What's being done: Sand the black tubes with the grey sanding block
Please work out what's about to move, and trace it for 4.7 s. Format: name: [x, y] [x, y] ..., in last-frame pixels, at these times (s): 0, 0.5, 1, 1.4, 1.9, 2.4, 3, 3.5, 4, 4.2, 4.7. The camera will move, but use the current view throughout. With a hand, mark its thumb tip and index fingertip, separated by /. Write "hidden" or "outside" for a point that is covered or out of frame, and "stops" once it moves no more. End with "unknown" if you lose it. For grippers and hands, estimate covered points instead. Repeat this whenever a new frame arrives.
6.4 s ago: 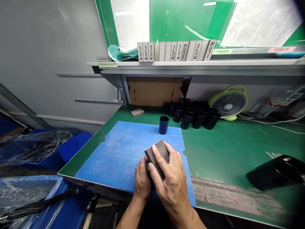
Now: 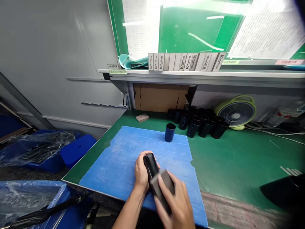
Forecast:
glossy black tube: [151, 167] [155, 168] [152, 165] [152, 165] [152, 166] [153, 168] [147, 166] [153, 173] [155, 176] [151, 172] [141, 158]
grey sanding block: [163, 189] [185, 203] [164, 182] [152, 153] [163, 187] [186, 205] [174, 151] [189, 185] [184, 179] [180, 176] [150, 164]
right hand: [159, 185]/[156, 169] [179, 211]/[191, 186] [157, 171]/[160, 154] [152, 167]/[155, 151] [159, 185]/[159, 166] [181, 211]/[189, 187] [172, 147]/[174, 136] [191, 181]/[188, 167] [183, 181]/[187, 163] [176, 176]/[183, 158] [147, 170]/[147, 153]

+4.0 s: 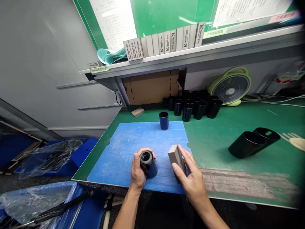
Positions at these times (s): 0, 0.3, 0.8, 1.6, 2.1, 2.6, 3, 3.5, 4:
glossy black tube: [149, 164] [145, 161] [137, 150] [137, 149] [138, 149] [141, 158] [141, 156] [139, 160] [146, 153]
grey sanding block: [177, 162] [173, 159] [144, 154] [136, 150] [142, 157] [133, 119] [183, 159] [161, 183] [155, 183]
left hand: [136, 153]/[152, 153] [130, 149]/[145, 149] [128, 144]/[140, 144] [129, 144]/[138, 144] [130, 145]/[139, 145] [131, 144]/[140, 143] [130, 143]/[140, 144] [127, 143]/[139, 145] [135, 145]/[145, 143]
right hand: [175, 164]/[179, 147] [169, 161]/[174, 143] [142, 160]/[139, 145] [138, 162]/[134, 148] [141, 163]/[136, 149] [131, 129]/[133, 114] [190, 152]/[179, 148] [167, 167]/[153, 171] [157, 178]/[150, 167]

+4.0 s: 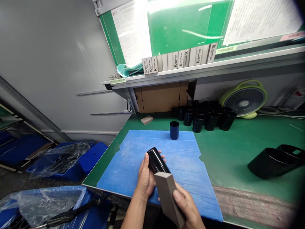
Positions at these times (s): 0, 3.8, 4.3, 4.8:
glossy black tube: [158, 163] [159, 175] [165, 173] [171, 172]
grey sanding block: [169, 197] [205, 184] [214, 182] [223, 180]
left hand: [147, 153]/[157, 152] [151, 159]/[165, 165] unknown
right hand: [172, 192]/[163, 178] [204, 187]/[205, 166] outside [231, 177]/[227, 162]

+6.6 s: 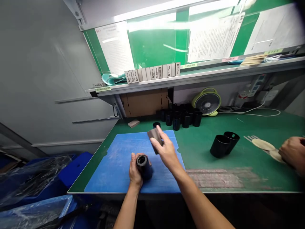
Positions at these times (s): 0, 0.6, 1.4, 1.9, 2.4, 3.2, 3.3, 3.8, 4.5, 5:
glossy black tube: [144, 167] [146, 165] [153, 160] [153, 162] [151, 158] [147, 153] [151, 157] [153, 163] [152, 172] [153, 163]
grey sanding block: [155, 139] [186, 163] [178, 164] [166, 171] [163, 171] [152, 153] [157, 164] [169, 151] [147, 147] [162, 171]
left hand: [133, 154]/[145, 158] [139, 163]/[138, 152] [150, 146]/[151, 148] [147, 146]/[153, 148] unknown
right hand: [153, 143]/[157, 130] [191, 157]/[183, 154] [180, 163]/[179, 153] [165, 179]/[167, 159] [151, 165]/[156, 148] [153, 164]/[152, 150] [153, 160]/[152, 147] [170, 145]/[169, 139] [148, 155]/[148, 140] [154, 166]/[154, 150]

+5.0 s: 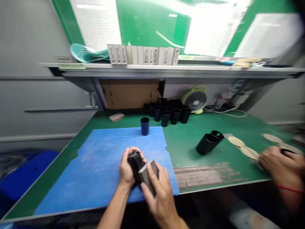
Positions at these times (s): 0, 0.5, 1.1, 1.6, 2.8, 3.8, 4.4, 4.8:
glossy black tube: [137, 165] [136, 165] [129, 157] hidden [127, 156] [134, 165] [133, 162] [131, 161]
grey sanding block: [149, 177] [143, 170] [137, 162] [130, 152] [134, 158] [143, 185] [140, 179] [140, 173]

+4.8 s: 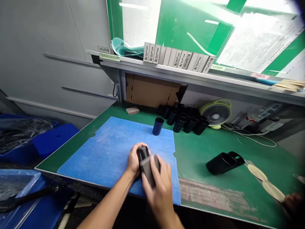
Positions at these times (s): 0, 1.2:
glossy black tube: [143, 156] [141, 149]
grey sanding block: [151, 169] [148, 156]

